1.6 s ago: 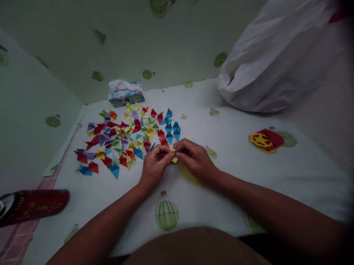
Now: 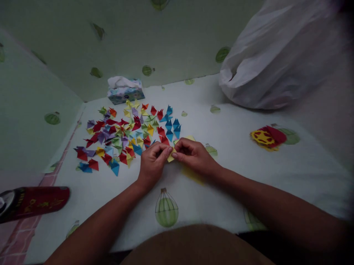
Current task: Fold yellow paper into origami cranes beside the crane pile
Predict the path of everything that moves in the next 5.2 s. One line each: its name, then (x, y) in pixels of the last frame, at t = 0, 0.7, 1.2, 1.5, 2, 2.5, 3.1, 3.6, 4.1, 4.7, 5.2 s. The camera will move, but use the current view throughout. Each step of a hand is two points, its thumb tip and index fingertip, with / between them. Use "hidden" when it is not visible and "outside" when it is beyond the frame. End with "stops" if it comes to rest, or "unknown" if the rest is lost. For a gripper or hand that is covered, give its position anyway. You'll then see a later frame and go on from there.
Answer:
folded yellow origami paper: (171, 155) (174, 152) (177, 155) (178, 154) (180, 154) (171, 148) (171, 148) (174, 150) stops
left hand: (172, 148)/(172, 154) (174, 148)/(170, 152) (177, 152)/(174, 155) (174, 149)/(177, 149) (178, 155)/(177, 154) (170, 149)/(168, 147) (171, 146)/(167, 143) (176, 149)/(168, 141) (176, 148)/(171, 154) (178, 150)/(173, 155) (178, 150)/(172, 159)
right hand: (170, 155)/(178, 155) (177, 147)/(181, 154) (176, 147)/(179, 154) (177, 146)/(182, 152) (174, 147)/(182, 152) (173, 153)/(173, 146) (174, 150)/(175, 153) (172, 149)/(181, 152) (173, 149)/(179, 154) (175, 148)/(183, 155) (174, 146)/(183, 156)

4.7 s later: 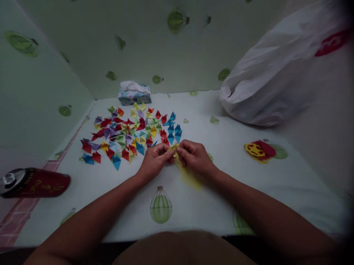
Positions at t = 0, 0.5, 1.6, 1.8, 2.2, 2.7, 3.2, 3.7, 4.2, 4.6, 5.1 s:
left hand: (179, 150)/(173, 155) (178, 151)/(172, 159) (172, 149)/(169, 146) (172, 147)/(168, 146) (176, 149)/(169, 147) (174, 148)/(169, 147) (176, 148)/(169, 151) (178, 151)/(173, 154) (176, 151)/(174, 153) (174, 150)/(173, 152) (177, 151)/(173, 153)
right hand: (176, 149)/(182, 156) (175, 147)/(182, 157) (176, 145)/(182, 156) (175, 147)/(182, 158) (175, 147)/(180, 154) (176, 145)/(180, 153) (176, 147)/(178, 143) (176, 151)/(177, 150) stops

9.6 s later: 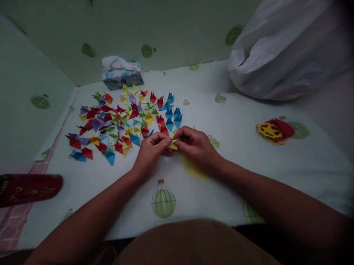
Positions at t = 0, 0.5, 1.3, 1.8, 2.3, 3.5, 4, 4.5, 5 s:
folded yellow origami paper: (173, 144) (173, 144) (176, 142) (174, 145) (177, 138) (178, 139) (177, 139) (177, 140) (176, 142)
left hand: (176, 138)/(170, 142) (175, 138)/(170, 142) (177, 140)/(172, 142) (174, 141)/(172, 142) (176, 143)/(176, 137) (179, 145)/(176, 139) (178, 146)/(177, 139) (177, 144)/(177, 143) (177, 145)/(171, 145)
right hand: (175, 142)/(175, 142) (173, 142)/(176, 142) (175, 138)/(180, 142) (173, 142)/(178, 144) (178, 133)/(183, 135) (179, 135)/(184, 137) (179, 136)/(185, 138) (178, 139)/(182, 141) (176, 141)/(182, 143)

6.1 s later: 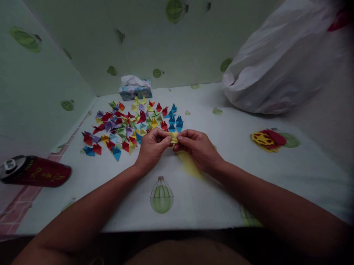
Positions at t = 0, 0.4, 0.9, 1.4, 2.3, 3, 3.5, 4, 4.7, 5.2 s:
folded yellow origami paper: (174, 138) (172, 137) (172, 138) (174, 137) (175, 139) (175, 142) (176, 145) (176, 147) (177, 149) (177, 144)
left hand: (174, 137)/(168, 138) (172, 136)/(167, 137) (172, 137)/(167, 138) (173, 135)/(165, 136) (176, 138)/(169, 133) (177, 140)/(172, 134) (177, 145)/(172, 135) (176, 146)/(173, 136) (180, 149)/(174, 138) (179, 145)/(171, 133)
right hand: (175, 138)/(179, 140) (175, 136)/(178, 139) (171, 140)/(178, 143) (173, 138)/(180, 143) (175, 135)/(179, 141) (175, 139)/(176, 138) (176, 142)/(179, 142) (178, 144)/(179, 145) (180, 145)/(180, 147) (176, 134)/(180, 139)

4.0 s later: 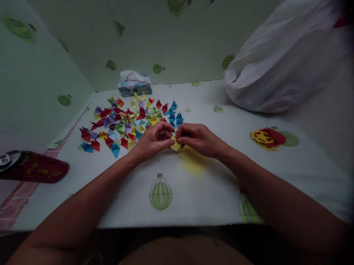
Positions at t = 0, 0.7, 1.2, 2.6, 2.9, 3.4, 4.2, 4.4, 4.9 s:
folded yellow origami paper: (175, 144) (177, 146) (177, 141) (176, 142) (176, 143) (172, 137) stops
left hand: (176, 142)/(173, 133) (180, 146)/(174, 135) (179, 142)/(171, 130) (179, 139)/(173, 131) (179, 139)/(173, 140) (175, 132)/(170, 134) stops
right hand: (177, 141)/(179, 142) (180, 142)/(180, 144) (176, 131)/(180, 136) (176, 134)/(181, 139) stops

